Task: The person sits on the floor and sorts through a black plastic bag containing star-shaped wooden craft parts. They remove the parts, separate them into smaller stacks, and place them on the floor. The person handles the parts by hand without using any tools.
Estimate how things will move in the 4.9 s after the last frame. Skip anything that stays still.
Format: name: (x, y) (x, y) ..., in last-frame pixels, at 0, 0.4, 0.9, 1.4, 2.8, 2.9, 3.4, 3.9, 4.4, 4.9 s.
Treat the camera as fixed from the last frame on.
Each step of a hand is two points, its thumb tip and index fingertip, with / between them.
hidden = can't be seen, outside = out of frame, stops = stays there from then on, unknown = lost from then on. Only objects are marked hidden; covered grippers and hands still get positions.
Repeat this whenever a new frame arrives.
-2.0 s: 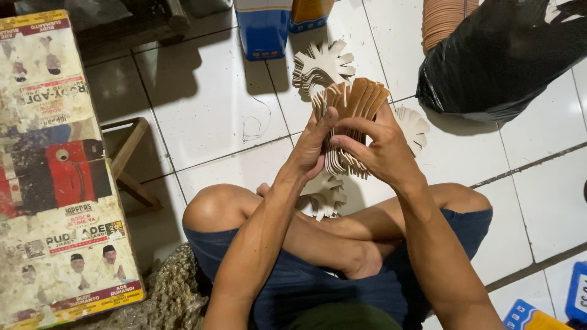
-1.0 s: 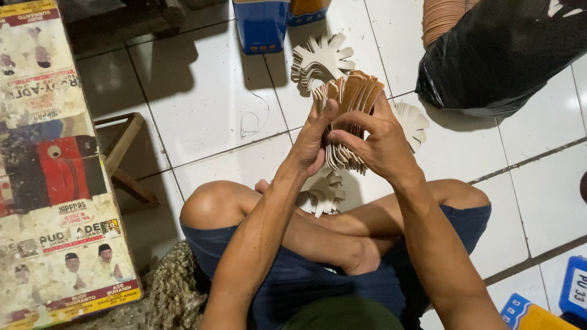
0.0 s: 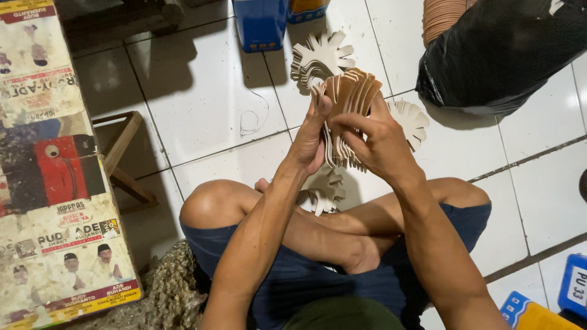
thick stack of star-shaped cutouts: (349, 114) (351, 112) (362, 112) (325, 93) (288, 101) (288, 102) (292, 104) (303, 96) (325, 103) (271, 94)
small stack of star-shaped cutouts: (321, 191) (321, 191) (321, 191) (321, 191) (308, 180) (308, 181) (306, 176) (317, 189) (317, 189) (305, 177)
left hand: (322, 103)/(340, 81) (296, 90)/(338, 74) (339, 108)/(334, 85) (333, 106)/(347, 99) (291, 94)/(298, 84) (292, 95)/(299, 85) (297, 95)/(305, 88) (313, 100)/(308, 88) (335, 103)/(338, 103) (255, 82)/(272, 68)
right hand: (339, 134)/(337, 121) (329, 140)/(340, 124) (351, 126)/(359, 99) (334, 118)/(366, 67) (318, 192)/(321, 184) (317, 191)/(320, 185) (315, 188)/(318, 183) (389, 136)/(387, 134) (363, 113)/(369, 111) (305, 184)/(317, 170)

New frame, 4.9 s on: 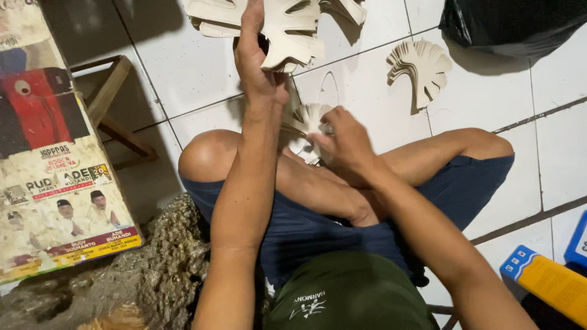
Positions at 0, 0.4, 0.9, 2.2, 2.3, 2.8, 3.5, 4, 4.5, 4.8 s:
thick stack of star-shaped cutouts: (271, 24) (290, 18) (339, 18) (262, 28) (263, 25) (265, 31) stops
small stack of star-shaped cutouts: (310, 124) (320, 132) (320, 132) (304, 130) (314, 129) (364, 103) (345, 78) (377, 82) (365, 74) (356, 80)
stack of fan-shaped cutouts: (422, 68) (422, 68) (422, 68) (422, 68) (422, 68) (422, 68) (397, 68) (463, 55) (415, 82) (407, 74)
left hand: (252, 9)/outside (284, 18)/(295, 7) (342, 44)/(353, 50) (285, 40)/(265, 22) (288, 39)/(270, 22) (365, 105)/(362, 104) (346, 71)/(341, 73) (383, 102)/(387, 99) (384, 106)/(393, 102) (360, 82)/(359, 71)
right hand: (310, 134)/(323, 119) (342, 110)/(339, 114) (342, 64)/(349, 57) (311, 135)/(319, 113) (322, 132)/(325, 115) (381, 107)/(377, 94) (390, 83)/(412, 65) (468, 80)/(455, 63) (415, 93)/(401, 81) (404, 90)/(426, 58)

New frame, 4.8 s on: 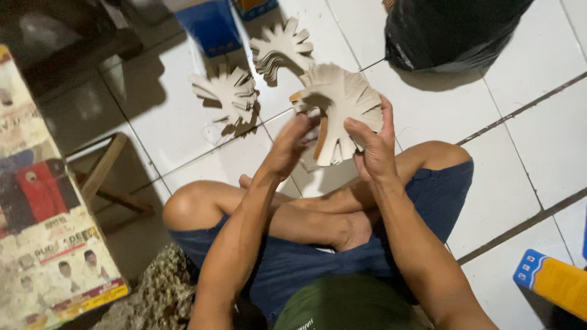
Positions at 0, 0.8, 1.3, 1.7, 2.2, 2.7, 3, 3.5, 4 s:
stack of fan-shaped cutouts: (345, 110) (276, 110) (289, 118) (305, 128) (307, 131) (312, 138) (310, 135) (314, 138) (307, 130)
thin white string: hidden (341, 142) (337, 156) (348, 109) (346, 129) (338, 141) (361, 124) (357, 143) (340, 127)
left hand: (312, 122)/(316, 110) (276, 110)/(298, 106) (274, 123)/(295, 122) (295, 142)/(302, 146) (302, 143)/(316, 137) (308, 141)/(336, 136) (308, 140)/(316, 145) (316, 141)/(326, 131) (318, 120)/(320, 122)
right hand: (349, 123)/(366, 92) (337, 127)/(348, 110) (337, 130)/(338, 122) (357, 115)/(355, 111) (332, 166)/(335, 132) (324, 185)/(328, 144) (376, 124)/(372, 115) (352, 135)/(353, 101) (338, 121)/(343, 120)

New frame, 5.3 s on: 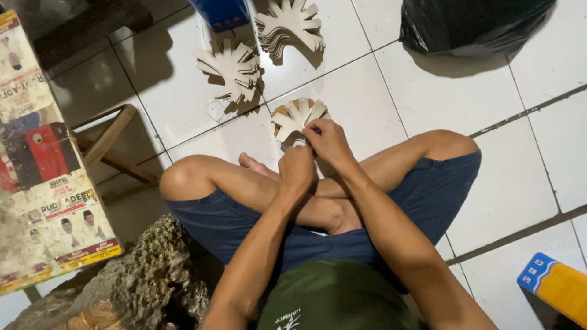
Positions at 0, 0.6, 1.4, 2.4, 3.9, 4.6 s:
thin white string: (305, 139) (307, 146) (304, 127) (301, 119) (305, 129) (301, 119)
left hand: (310, 152)/(307, 153) (309, 119)/(306, 128) (303, 128)/(298, 129) (298, 115)/(299, 105) (305, 124)/(308, 130) (295, 119)/(297, 113)
right hand: (304, 128)/(306, 128) (299, 138)/(298, 138) (304, 128)/(300, 122) (308, 121)/(310, 127) (305, 135)/(308, 136) (304, 123)/(305, 115)

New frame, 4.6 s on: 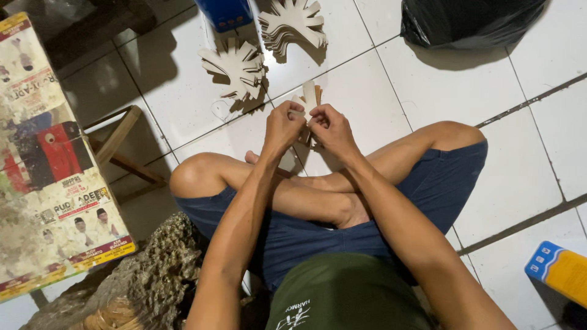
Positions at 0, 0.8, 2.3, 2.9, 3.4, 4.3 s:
stack of fan-shaped cutouts: (307, 108) (309, 115) (523, 282) stops
black plastic bag: (470, 23) (470, 23) (470, 23) outside (442, 61) (384, 67)
large tied bundle of cream cutouts: hidden hidden hidden outside (460, 48) (389, 54)
left hand: (300, 118)/(301, 111) (289, 107)/(260, 78) (440, 237)/(455, 224) (344, 140)/(340, 123) (344, 118)/(336, 89) (327, 118)/(328, 114)
right hand: (309, 121)/(310, 113) (318, 136)/(319, 94) (523, 225)/(543, 231) outside (358, 111)/(361, 103) (398, 102)/(401, 97)

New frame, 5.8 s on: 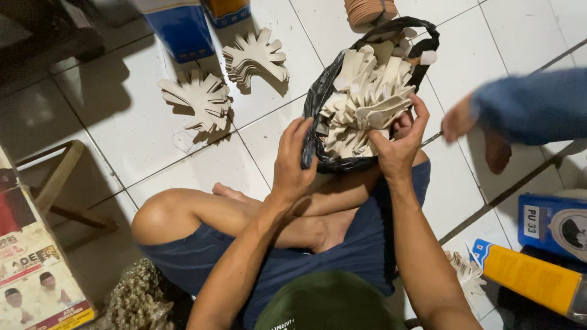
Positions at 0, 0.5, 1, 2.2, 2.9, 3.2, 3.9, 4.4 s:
black plastic bag: (362, 105) (356, 112) (330, 110) (363, 115) (351, 114) (345, 119) (321, 126) (355, 96)
large tied bundle of cream cutouts: (367, 101) (366, 86) (362, 89) (293, 118) (281, 118) (272, 107) (182, 109) (222, 148)
left hand: (312, 154)/(308, 120) (339, 171)/(344, 159) (327, 173)/(327, 150) (265, 134)/(262, 121) (239, 127)/(251, 115) (215, 123)/(231, 102) (192, 156)/(209, 128) (200, 184)/(209, 147)
right hand: (370, 130)/(409, 95) (373, 95)/(412, 48) (384, 94)/(409, 52) (385, 129)/(397, 117) (351, 129)/(356, 108) (339, 165)/(336, 147) (312, 189)/(310, 167) (348, 145)/(342, 113)

